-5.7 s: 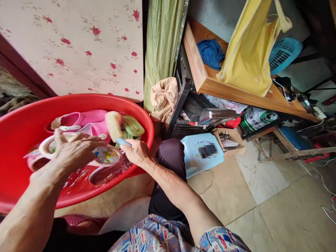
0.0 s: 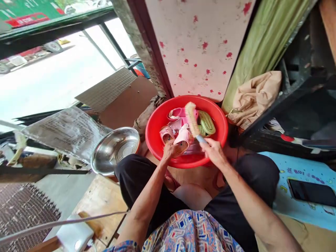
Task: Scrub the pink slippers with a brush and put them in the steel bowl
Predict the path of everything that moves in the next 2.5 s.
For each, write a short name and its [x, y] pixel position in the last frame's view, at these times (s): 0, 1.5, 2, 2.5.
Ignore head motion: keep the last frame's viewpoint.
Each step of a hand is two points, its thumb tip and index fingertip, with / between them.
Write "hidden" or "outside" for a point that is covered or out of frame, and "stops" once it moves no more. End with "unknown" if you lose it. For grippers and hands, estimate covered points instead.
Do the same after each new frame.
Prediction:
pink cartoon slipper: [182, 139] [192, 149] stops
left hand: [180, 144]/[180, 145] [174, 139]/[166, 134] unknown
right hand: [200, 142]/[197, 143] [204, 130]/[204, 130] unknown

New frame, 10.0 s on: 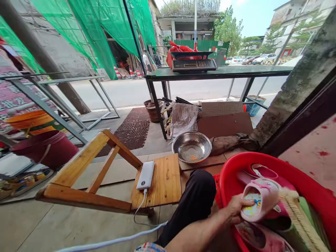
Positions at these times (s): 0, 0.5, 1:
scrub brush with blue handle: hidden [325, 221] [300, 206]
pink cartoon slipper: [260, 199] [266, 205] hidden
left hand: [256, 205]/[258, 200] [265, 214]/[260, 204] unknown

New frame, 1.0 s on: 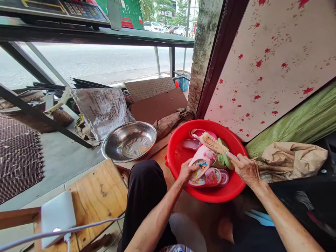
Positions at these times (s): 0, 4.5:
scrub brush with blue handle: [216, 146] [193, 170]
right hand: [236, 161]/[229, 155] [199, 177]/[196, 177]

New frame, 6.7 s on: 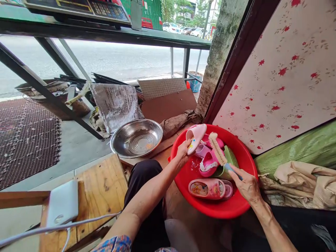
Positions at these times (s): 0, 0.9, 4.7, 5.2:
scrub brush with blue handle: [219, 153] [230, 150] [209, 156] [217, 172]
right hand: [229, 171]/[224, 166] [241, 166]/[239, 160] [218, 181]/[219, 181] [212, 203]/[210, 206]

